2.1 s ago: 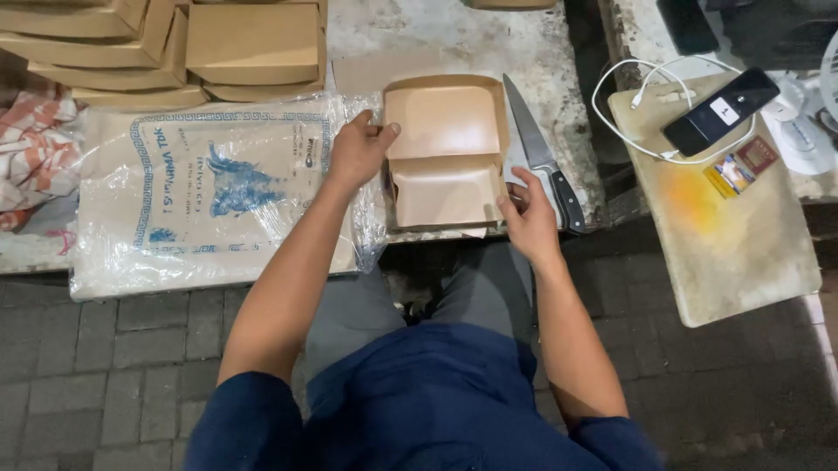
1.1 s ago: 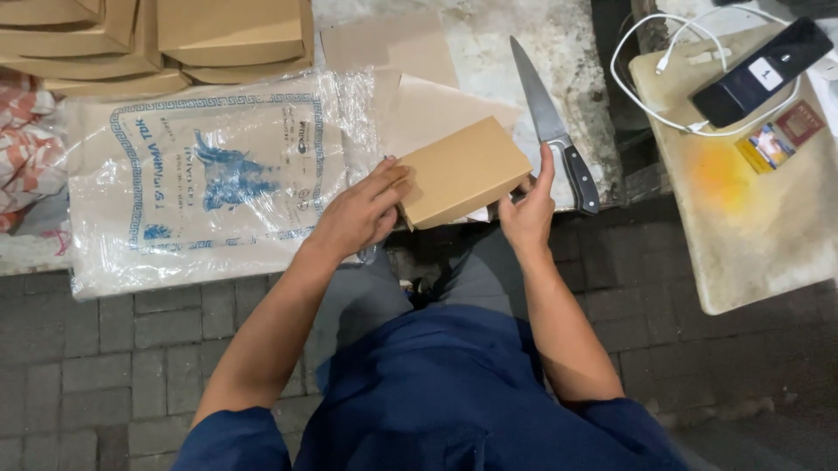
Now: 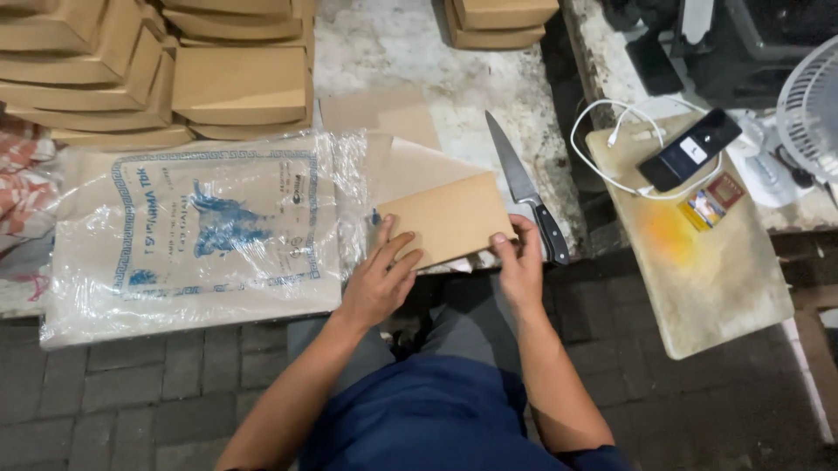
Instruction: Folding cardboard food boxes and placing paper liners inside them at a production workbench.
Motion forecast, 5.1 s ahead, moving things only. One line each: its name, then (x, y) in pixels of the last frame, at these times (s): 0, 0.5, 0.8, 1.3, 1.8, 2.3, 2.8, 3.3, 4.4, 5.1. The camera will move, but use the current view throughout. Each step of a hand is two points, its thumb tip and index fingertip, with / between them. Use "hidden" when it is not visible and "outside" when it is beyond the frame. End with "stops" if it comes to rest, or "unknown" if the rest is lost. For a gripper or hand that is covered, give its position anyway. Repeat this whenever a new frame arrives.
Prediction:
kraft cardboard food box: (445, 220) (513, 16) outside outside outside outside outside outside hidden hidden
kraft cardboard food box: (240, 84) (240, 84) (240, 84) (240, 84) (240, 84) (240, 84) (237, 93) (445, 236) (324, 214) (361, 159)
brown paper liner sheet: (422, 167) (422, 167) (422, 167) (422, 167) (422, 167) (422, 167) (422, 167) (422, 167) (452, 202) (462, 237)
left hand: (415, 265)/(423, 252) (422, 247)/(402, 212) (416, 243)/(401, 217) (414, 240)/(401, 223) (408, 241)/(395, 218) (318, 161)/(322, 135) (241, 120)/(243, 102) (440, 280)/(433, 250) (242, 151)/(252, 139) (339, 92)/(340, 52)
right hand: (501, 235)/(511, 219) (556, 49)/(569, 47) outside outside (501, 50)/(509, 48) (464, 325)/(463, 311) (454, 353)/(450, 351) (450, 289)/(505, 211) (443, 288)/(458, 234) (515, 292)/(495, 275)

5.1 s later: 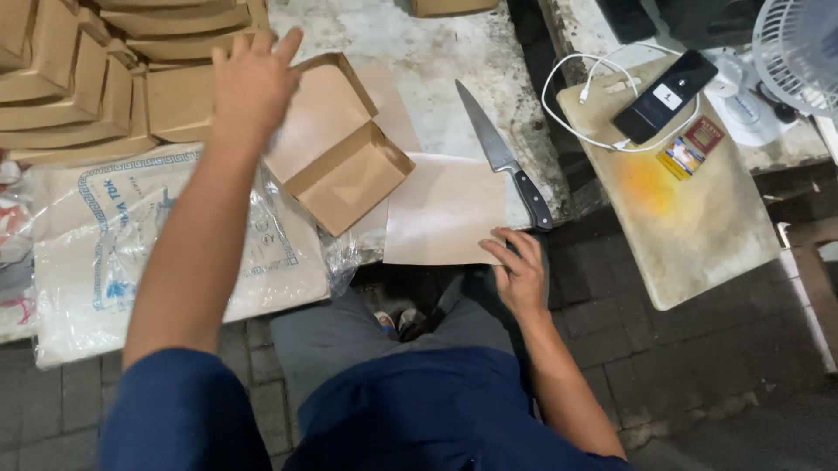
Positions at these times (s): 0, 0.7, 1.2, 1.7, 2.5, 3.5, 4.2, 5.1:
kraft cardboard food box: (334, 141) (331, 91) (364, 59) stops
brown paper liner sheet: (445, 209) (498, 288) (516, 228) (430, 228) (438, 202) stops
left hand: (301, 73)/(296, 30) (388, 152)/(397, 137) (404, 164)/(385, 101) (392, 223)/(369, 168) (391, 193)/(383, 188) (388, 192)/(374, 187) (412, 212)/(403, 184) (396, 221)/(400, 189)
right hand: (505, 259)/(483, 244) (550, 260)/(551, 250) (572, 219)/(585, 225) (466, 299)/(465, 280) (480, 241)/(504, 223) (479, 237)/(479, 234) (479, 236)/(478, 230) (467, 266)/(462, 237)

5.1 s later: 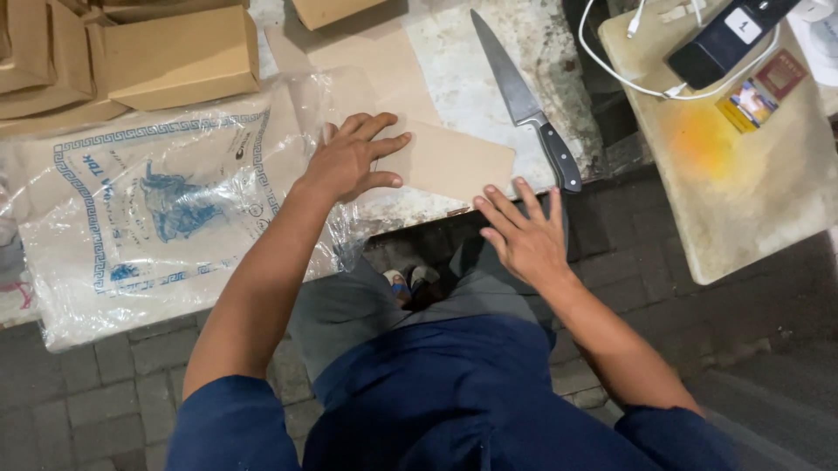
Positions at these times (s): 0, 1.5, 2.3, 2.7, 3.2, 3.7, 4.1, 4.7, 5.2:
brown paper liner sheet: (448, 162) (438, 126) (449, 138) (449, 131) (455, 149) (458, 156) (458, 154) (454, 164) (382, 129)
black-handled chef's knife: (526, 105) (533, 282) (477, 225) (481, 214) (490, 212) (491, 197) (526, 200) (528, 106) (511, 92)
left hand: (402, 183)/(405, 144) (451, 185)/(442, 173) (489, 166)/(476, 120) (491, 164)/(474, 115) (492, 179)/(484, 130) (487, 140)/(483, 100) (487, 139)/(483, 102) (456, 137)/(444, 84) (354, 106)/(336, 51)
right hand: (482, 231)/(476, 199) (529, 324)/(533, 328) (463, 253)/(462, 252) (469, 243)/(467, 240) (475, 248)/(471, 243) (468, 231)/(467, 229) (504, 233)/(502, 231) (547, 170)/(557, 130) (529, 143)/(540, 108)

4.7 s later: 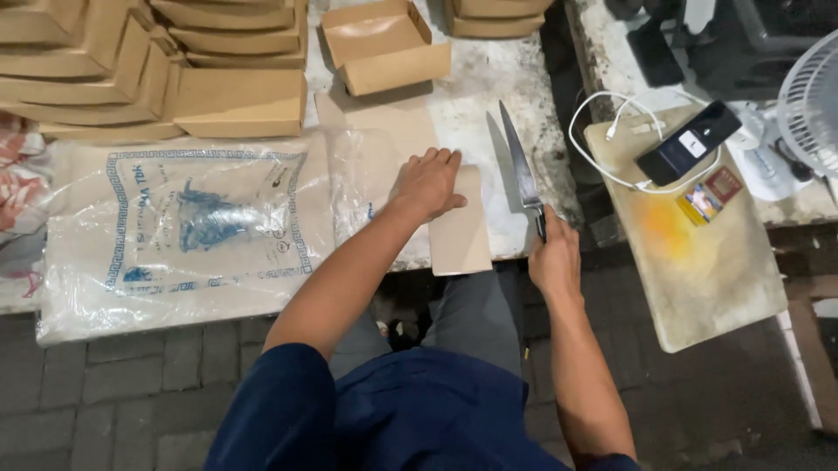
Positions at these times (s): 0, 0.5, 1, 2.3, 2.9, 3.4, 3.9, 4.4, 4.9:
kraft cardboard food box: (384, 47) (384, 47) (384, 47) (410, 206) (412, 211) (414, 208) (414, 207) (415, 209) (424, 208)
brown paper liner sheet: (458, 222) (402, 184) (303, 101) (426, 242) (425, 251) (417, 251) (421, 248) (427, 250) (428, 251)
brown paper liner strip: hidden hidden (231, 83) (235, 101) stops
black-handled chef's knife: (526, 183) (513, 170) hidden (518, 181) stops
left hand: (463, 200)/(458, 156) (382, 162)/(376, 118) (177, 80)/(150, 77) (389, 247)/(397, 257) (382, 259)/(387, 260) (384, 268)/(376, 262) (384, 263)/(383, 263) (373, 260)/(382, 254) (379, 262)/(385, 254)
right hand: (538, 238)/(548, 206) (524, 213)/(535, 187) (407, 100)/(418, 28) (448, 277)/(473, 242) (460, 264)/(464, 228) (462, 262)/(464, 225) (457, 268)/(454, 237) (468, 271)/(462, 223) (462, 273)/(460, 222)

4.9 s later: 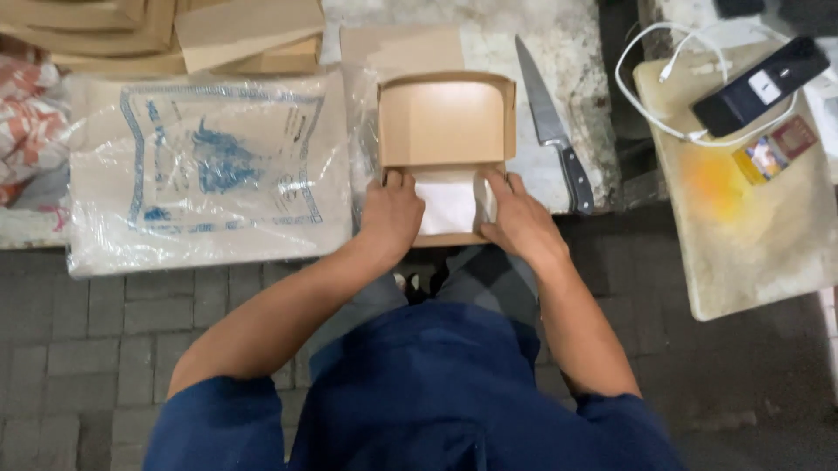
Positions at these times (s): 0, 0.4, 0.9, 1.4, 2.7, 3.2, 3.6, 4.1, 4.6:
kraft cardboard food box: (446, 157) (444, 158) (447, 153) (467, 192) (467, 194) (471, 191) (469, 185) (467, 184) (461, 177)
left hand: (398, 214)/(404, 206) (385, 220)/(394, 210) (403, 122)/(367, 115) (388, 200)/(424, 174) (414, 242)/(414, 206) (441, 240)/(447, 209) (430, 238)/(445, 212) (433, 231)/(447, 209) (433, 224)/(439, 197)
right hand: (484, 228)/(485, 174) (495, 225)/(493, 176) (483, 224)/(515, 177) (500, 213)/(527, 189) (502, 201)/(517, 204) (502, 200)/(517, 201) (510, 216)/(517, 205) (507, 229)/(536, 203) (510, 216)/(527, 191)

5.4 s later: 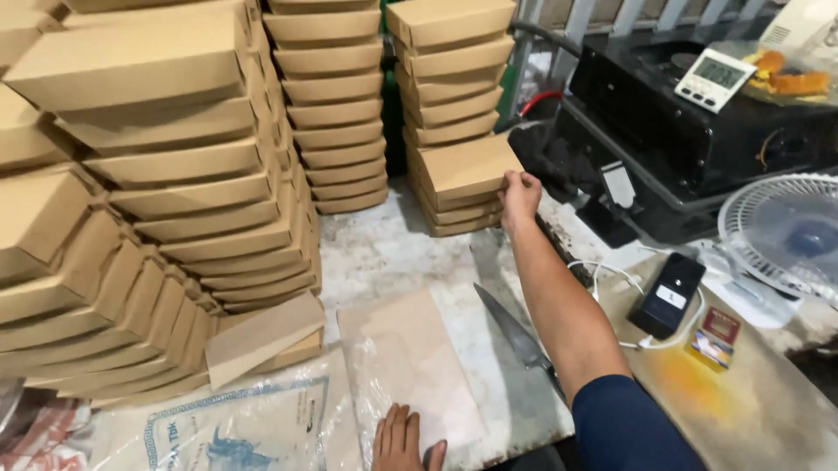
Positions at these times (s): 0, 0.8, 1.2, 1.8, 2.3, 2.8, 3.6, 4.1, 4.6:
kraft cardboard food box: (291, 353) (291, 353) (291, 353) (291, 353) (291, 353) (291, 353) (274, 333) (332, 337) (431, 382)
brown paper liner strip: (264, 339) (264, 339) (264, 339) (269, 354) (380, 404) (423, 448) outside stops
left hand: (443, 439)/(416, 413) (445, 449)/(427, 429) (313, 391)/(305, 376) (273, 366)/(276, 363) (385, 383)/(391, 381) (410, 383)/(410, 381) (281, 366)/(279, 325) (339, 353)/(329, 334) (443, 417)/(444, 395)
right hand: (509, 171)/(517, 175) (422, 375)/(417, 354) (502, 431)/(501, 425) (498, 432)/(498, 432) (496, 433)/(495, 432) (499, 415)/(508, 391) (477, 409)/(485, 391) (475, 411)/(480, 391) (530, 443)/(527, 427)

